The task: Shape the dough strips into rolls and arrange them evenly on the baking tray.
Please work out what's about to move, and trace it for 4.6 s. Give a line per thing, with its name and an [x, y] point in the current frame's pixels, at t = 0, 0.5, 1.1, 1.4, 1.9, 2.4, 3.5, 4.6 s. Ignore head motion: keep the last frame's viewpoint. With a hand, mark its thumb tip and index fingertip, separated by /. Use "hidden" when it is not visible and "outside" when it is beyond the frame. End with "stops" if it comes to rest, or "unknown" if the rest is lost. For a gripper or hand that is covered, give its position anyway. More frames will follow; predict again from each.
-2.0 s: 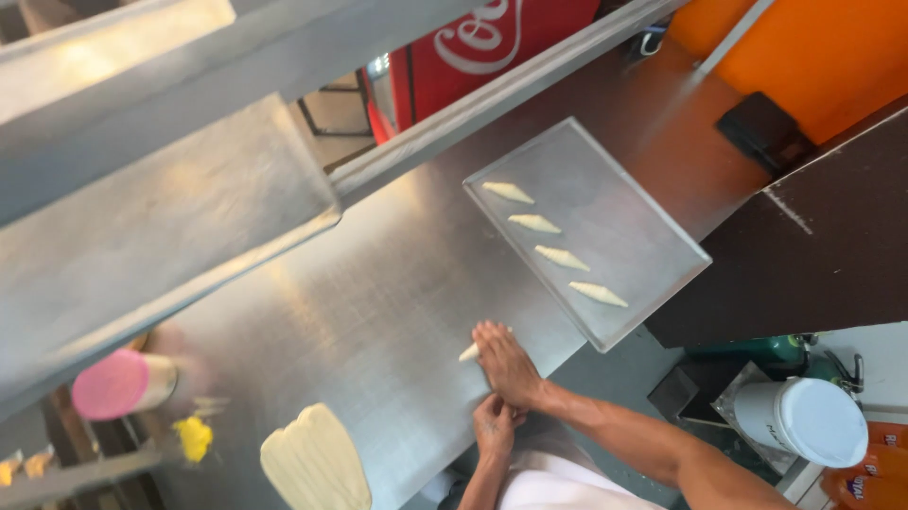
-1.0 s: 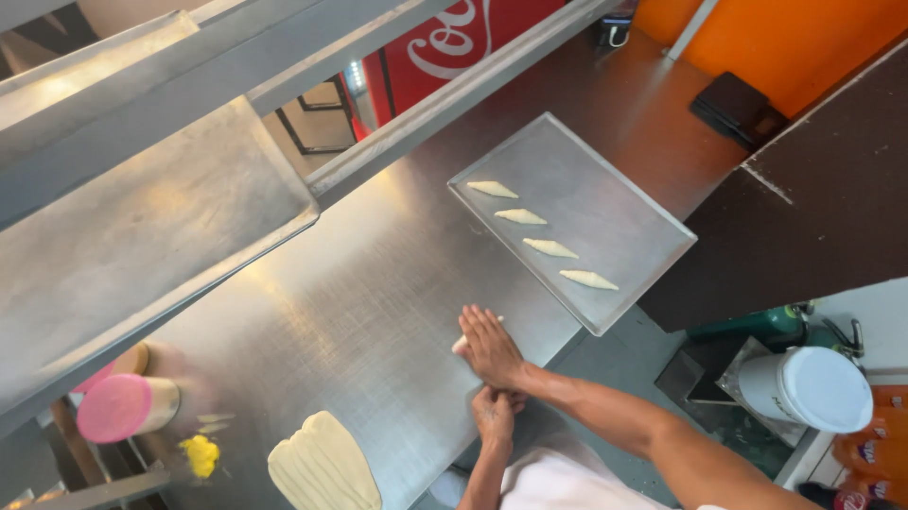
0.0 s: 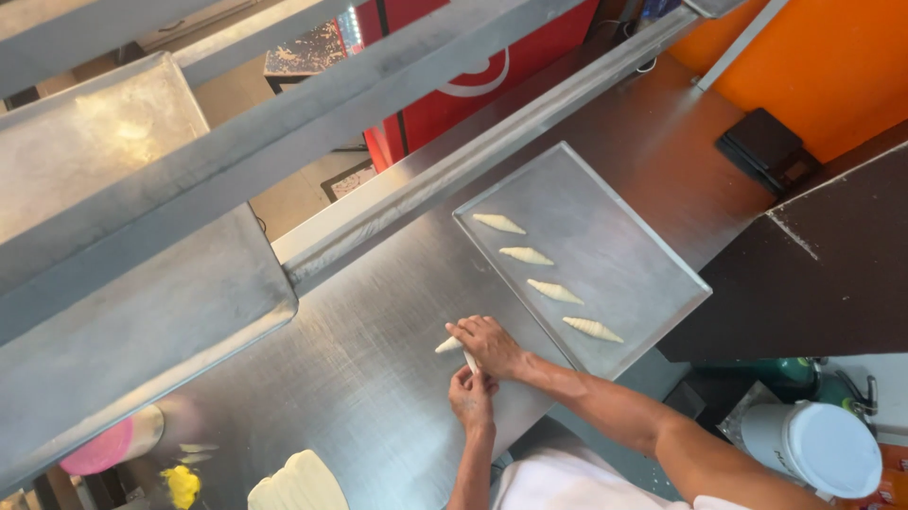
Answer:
pale dough roll: [458, 341] [460, 341] [461, 337] [461, 339] [462, 338] [450, 330] [461, 361] [482, 413]
left hand: [476, 368]/[475, 367] [479, 367]/[478, 365] [480, 361]/[480, 361] [480, 363]/[479, 361] [483, 365]/[481, 363] [489, 379]/[487, 374] [478, 382]/[474, 376] [469, 443]/[458, 431]
right hand: [464, 356]/[448, 327] [470, 344]/[454, 328] [471, 342]/[456, 326] [471, 341]/[455, 326] [463, 315]/[457, 300] [425, 290]/[428, 279] [448, 341]/[443, 331] [499, 416]/[476, 407]

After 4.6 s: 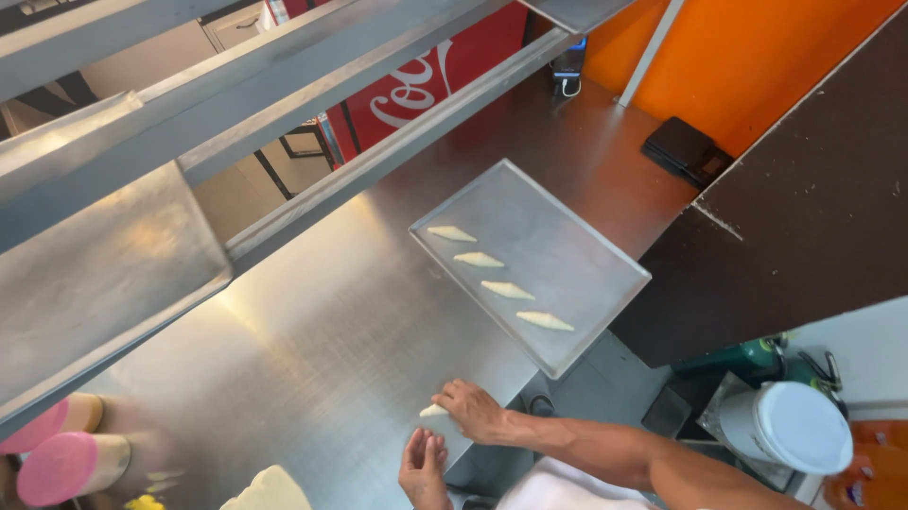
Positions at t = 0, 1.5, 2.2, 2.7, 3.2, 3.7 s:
pale dough roll: [441, 409] [537, 257] [508, 239] [509, 186] [502, 202] [501, 192]
left hand: [429, 439]/[420, 431] [539, 240]/[524, 241] [518, 235]/[506, 232] [512, 192]/[499, 183] [482, 408]/[470, 407] [429, 444]/[418, 436]
right hand: [458, 411]/[435, 404] [545, 240]/[538, 232] [517, 234]/[512, 220] [511, 178]/[504, 164] [507, 194]/[500, 182] [505, 195]/[505, 178]

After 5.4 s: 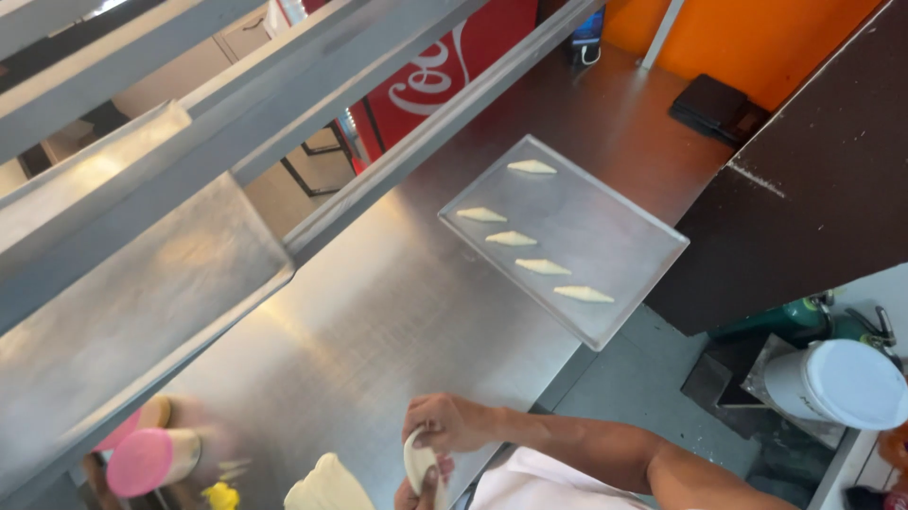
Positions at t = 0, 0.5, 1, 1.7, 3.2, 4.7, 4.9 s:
pale dough piece: [421, 465] [464, 340] [464, 331] [464, 343] [469, 351] [474, 353] [465, 352]
left hand: [375, 463]/[377, 464] [477, 340]/[481, 342] [488, 354]/[492, 355] [491, 369]/[497, 369] [495, 377]/[505, 382] [500, 374]/[503, 373] [508, 393]/[513, 392]
right hand: [414, 440]/[403, 440] [438, 305]/[430, 304] [402, 297]/[408, 291] [404, 287]/[404, 286] [401, 301]/[401, 277] [400, 296]/[407, 276] [446, 361]/[443, 336]

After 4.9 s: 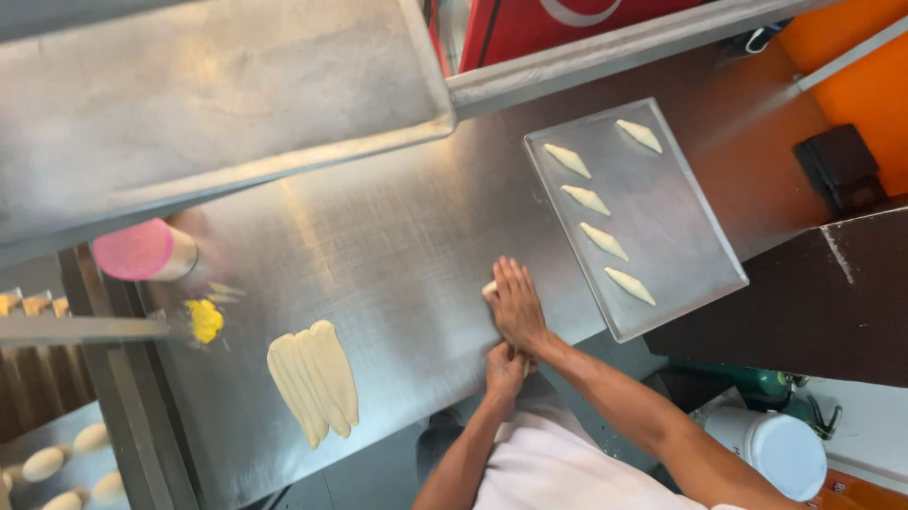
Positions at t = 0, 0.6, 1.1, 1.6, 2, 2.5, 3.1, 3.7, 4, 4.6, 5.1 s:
pale dough piece: [504, 289] [504, 265] [512, 304] [499, 248] [509, 296] [493, 245] [503, 283] [495, 281] [507, 321] [499, 263] [498, 297]
left hand: [527, 345]/[532, 347] [522, 300]/[523, 299] [533, 332]/[537, 337] [522, 308]/[528, 316] [531, 332]/[538, 340] [517, 309]/[522, 307] [520, 319]/[524, 316] [521, 332]/[527, 328] [520, 336]/[525, 334] [510, 299]/[506, 296] [506, 319]/[504, 313]
right hand: [489, 291]/[494, 265] [470, 201]/[473, 184] [518, 293]/[502, 278] [471, 194]/[474, 179] [518, 313]/[504, 280] [471, 204]/[474, 193] [512, 293]/[502, 282] [485, 260]/[489, 241] [521, 326]/[510, 306] [498, 222]/[497, 218] [492, 296]/[491, 273]

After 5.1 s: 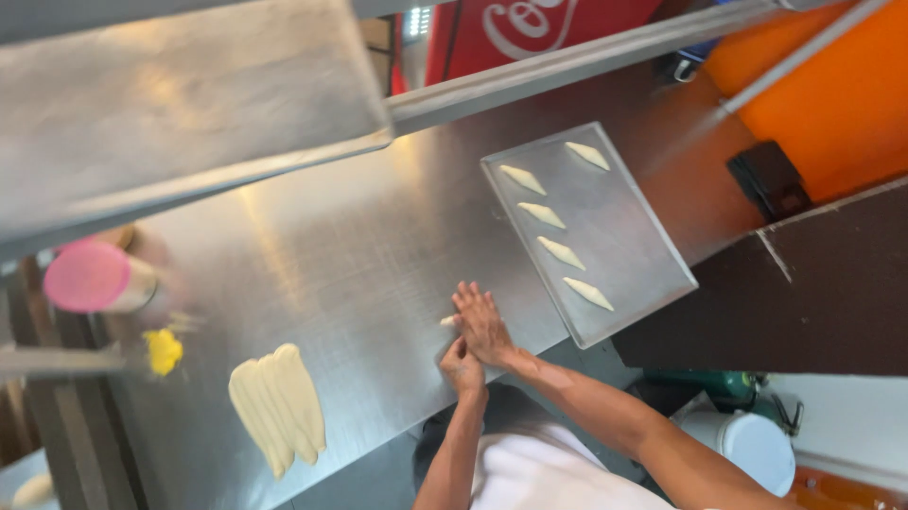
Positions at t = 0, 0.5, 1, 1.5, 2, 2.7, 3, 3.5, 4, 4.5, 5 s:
pale dough piece: [461, 319] [532, 288] [616, 184] [604, 186] [600, 186] [600, 184] [598, 183] [613, 176] [602, 185] stops
pale dough strip: [304, 398] [304, 398] [304, 398] [304, 398] [304, 398] [304, 398] [304, 398] [304, 398] [304, 398] [304, 384] [401, 362]
left hand: [471, 340]/[468, 334] [551, 295]/[547, 288] [630, 204]/[597, 198] [531, 302]/[512, 296] [525, 312]/[505, 310] [515, 313]/[504, 314] [513, 313]/[501, 315] [517, 318]/[505, 315] [367, 462]/[388, 468] outside [410, 370]/[422, 367]
right hand: [453, 316]/[453, 295] [559, 299]/[550, 277] [633, 192]/[630, 179] [618, 185]/[614, 172] [588, 159]/[586, 143] [606, 189]/[607, 175] [605, 189]/[606, 174] [615, 193]/[626, 169] [367, 352]/[366, 340] [290, 346]/[278, 342] [398, 314]/[387, 321]

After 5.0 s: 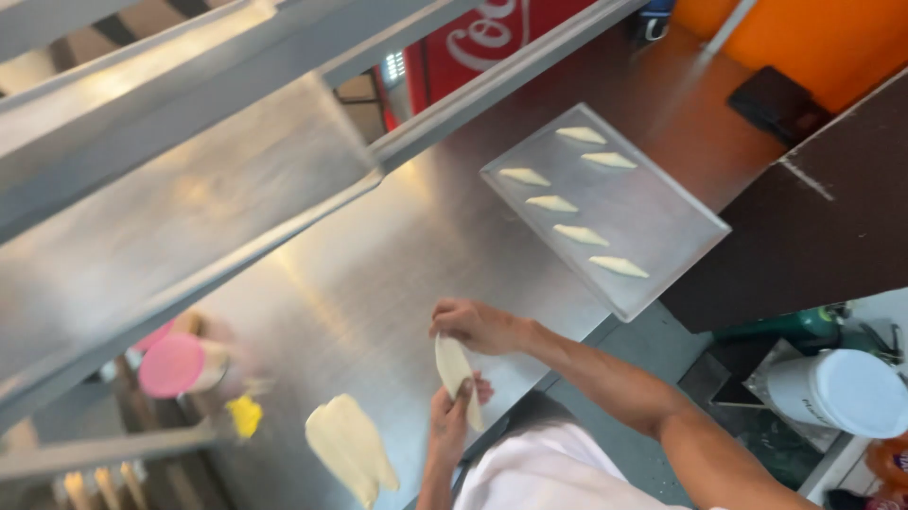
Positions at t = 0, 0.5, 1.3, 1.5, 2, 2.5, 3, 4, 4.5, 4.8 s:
pale dough strip: [455, 371] [516, 275] [515, 296] [512, 295] [506, 294] [504, 283] [519, 309] [530, 326] [508, 285] [507, 297]
left hand: [466, 377]/[477, 373] [529, 290]/[534, 297] [537, 318]/[541, 319] [538, 318]/[543, 320] [532, 319]/[543, 329] [536, 317]/[544, 323] [542, 325]/[544, 326] [556, 343]/[558, 341] [534, 312]/[537, 311] [555, 349]/[562, 350]
right hand: [441, 328]/[433, 336] [481, 245]/[479, 242] [495, 254]/[495, 264] [469, 228]/[464, 224] [463, 245]/[465, 225] [451, 228]/[453, 207] [467, 268]/[471, 243] [521, 313]/[508, 300] [454, 234]/[455, 219] [485, 296]/[484, 271]

